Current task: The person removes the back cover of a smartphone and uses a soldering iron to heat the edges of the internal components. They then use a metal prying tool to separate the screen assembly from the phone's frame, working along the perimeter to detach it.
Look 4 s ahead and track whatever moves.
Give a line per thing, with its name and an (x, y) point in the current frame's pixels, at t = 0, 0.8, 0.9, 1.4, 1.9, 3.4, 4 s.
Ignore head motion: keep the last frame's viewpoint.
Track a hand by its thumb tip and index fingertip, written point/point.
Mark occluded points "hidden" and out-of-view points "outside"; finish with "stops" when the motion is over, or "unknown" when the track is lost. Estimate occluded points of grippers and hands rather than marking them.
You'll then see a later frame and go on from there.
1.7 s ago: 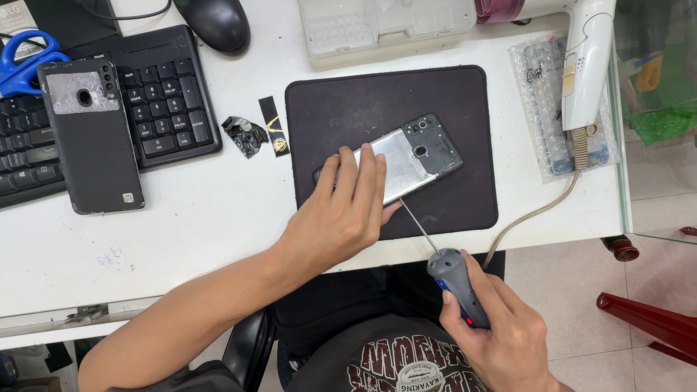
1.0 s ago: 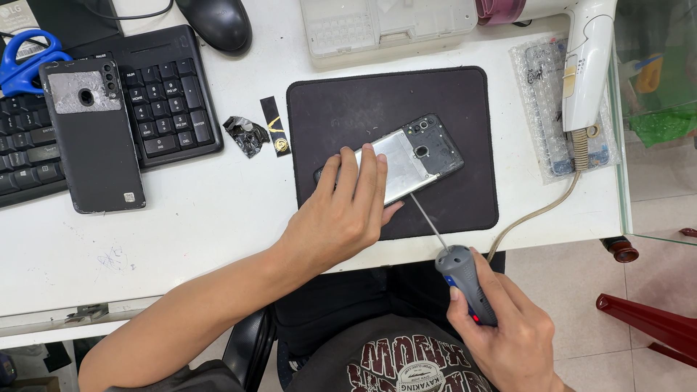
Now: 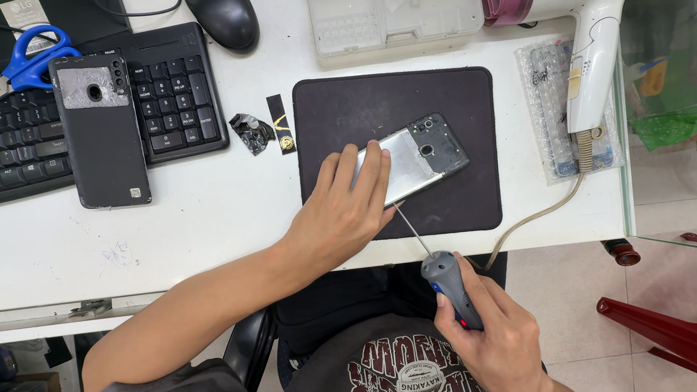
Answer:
left hand: (392, 205)/(377, 153) (391, 205)/(376, 153) (391, 206)/(376, 153) (396, 209)/(377, 153) (377, 224)/(383, 155) (361, 229)/(368, 164) (361, 228)/(366, 164)

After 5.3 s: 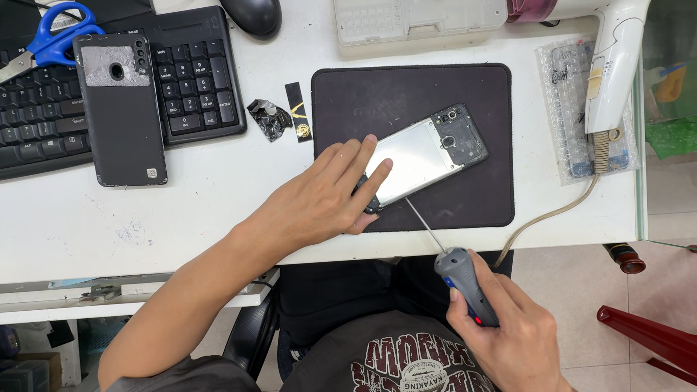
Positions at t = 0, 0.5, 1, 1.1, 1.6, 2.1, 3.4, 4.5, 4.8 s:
gray electric tool with thin metal rod: (463, 283) (465, 282) (455, 285) (447, 289) (451, 290) (444, 289) (446, 287) (450, 285) (456, 287)
right hand: (455, 292)/(472, 252) (455, 292)/(473, 252) (446, 294)/(462, 254) (440, 299)/(452, 256) (444, 300)/(456, 259) (436, 298)/(448, 259) (439, 298)/(451, 257) (442, 295)/(457, 254) (452, 295)/(465, 256)

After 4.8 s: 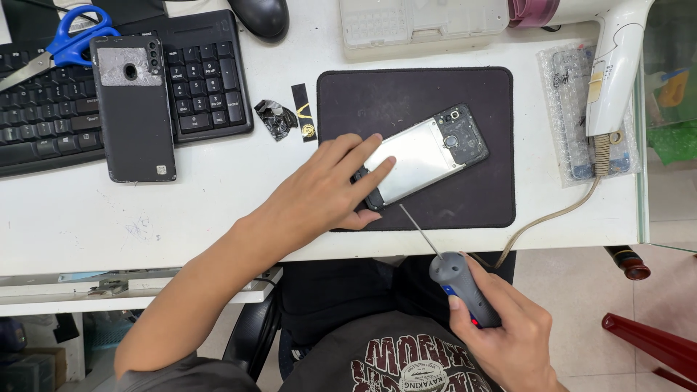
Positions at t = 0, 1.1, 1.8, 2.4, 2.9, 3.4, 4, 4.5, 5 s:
opened smartphone with exposed silver interior: (416, 158) (428, 159) stops
gray electric tool with thin metal rod: (460, 286) (464, 292) (523, 274) (521, 268) (552, 237) (548, 195) (545, 203) (531, 207) (521, 210)
left hand: (376, 223)/(389, 159) (407, 205)/(422, 209) (391, 119)/(392, 113) (404, 167)/(396, 162) (400, 135)/(386, 112) (413, 202)/(392, 145) (413, 205)/(405, 146) stops
right hand: (456, 295)/(469, 256) (469, 310)/(465, 269) (526, 282)/(516, 252) (524, 274)/(517, 246) (543, 246)/(567, 212) (537, 210)/(556, 162) (535, 216)/(558, 173) (522, 218)/(543, 176) (515, 221)/(532, 178)

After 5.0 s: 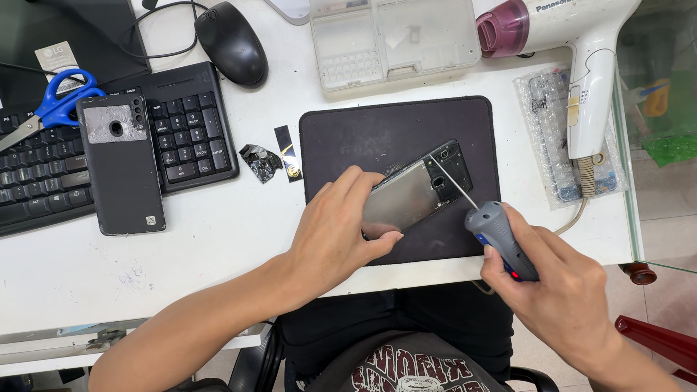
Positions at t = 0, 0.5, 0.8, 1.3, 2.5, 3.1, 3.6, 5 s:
gray electric tool with thin metal rod: (498, 236) (493, 237) (495, 236) (495, 232) (510, 232) (474, 250) (462, 257) (451, 265)
right hand: (493, 247)/(505, 205) (486, 249)/(499, 205) (488, 247)/(501, 204) (492, 243)/(505, 201) (503, 239)/(520, 199) (470, 260)/(481, 215) (457, 271)/(470, 225) (448, 278)/(459, 231)

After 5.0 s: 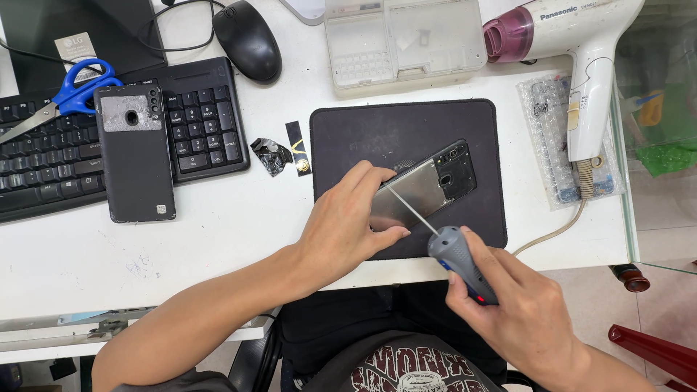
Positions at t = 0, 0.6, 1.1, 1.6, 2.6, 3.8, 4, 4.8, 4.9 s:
gray electric tool with thin metal rod: (458, 261) (465, 262) (454, 267) (451, 274) (458, 279) (461, 280) (457, 280) stops
right hand: (455, 274)/(467, 228) (460, 276)/(473, 229) (450, 281)/(462, 233) (448, 291)/(456, 241) (453, 292)/(462, 245) (456, 290)/(466, 244) (453, 292)/(463, 246) stops

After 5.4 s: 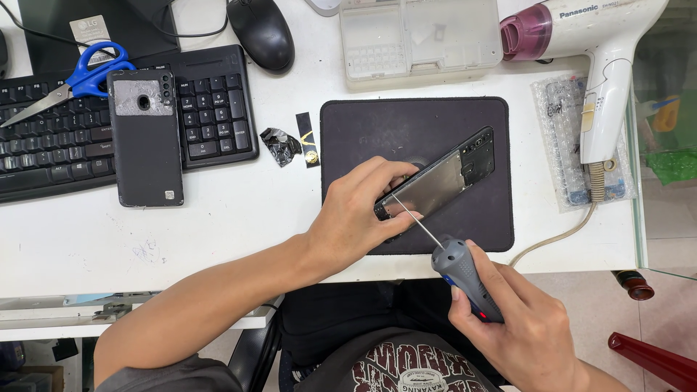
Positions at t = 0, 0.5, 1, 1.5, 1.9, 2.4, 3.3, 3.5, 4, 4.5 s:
opened smartphone with exposed silver interior: (433, 181) (433, 181) (433, 179) (434, 179) (434, 180) (434, 180) (433, 182) (433, 183) (435, 184) (443, 194)
gray electric tool with thin metal rod: (463, 275) (473, 269) (479, 264) (481, 266) (483, 264) (482, 264) (466, 272) (458, 274) (508, 201) (494, 191)
left hand: (417, 215)/(415, 171) (418, 217)/(414, 170) (417, 216)/(414, 169) (418, 217)/(414, 170) (417, 216)/(414, 170) (417, 217)/(413, 171) (418, 216)/(413, 170) (418, 217)/(415, 168) (419, 222)/(415, 145) (402, 244)/(398, 125)
right hand: (458, 289)/(471, 242) (466, 281)/(481, 234) (475, 276)/(488, 230) (475, 278)/(489, 232) (477, 277)/(492, 231) (476, 277)/(490, 231) (460, 285)/(472, 237) (454, 289)/(464, 241) (503, 222)/(504, 173) (494, 214)/(485, 167)

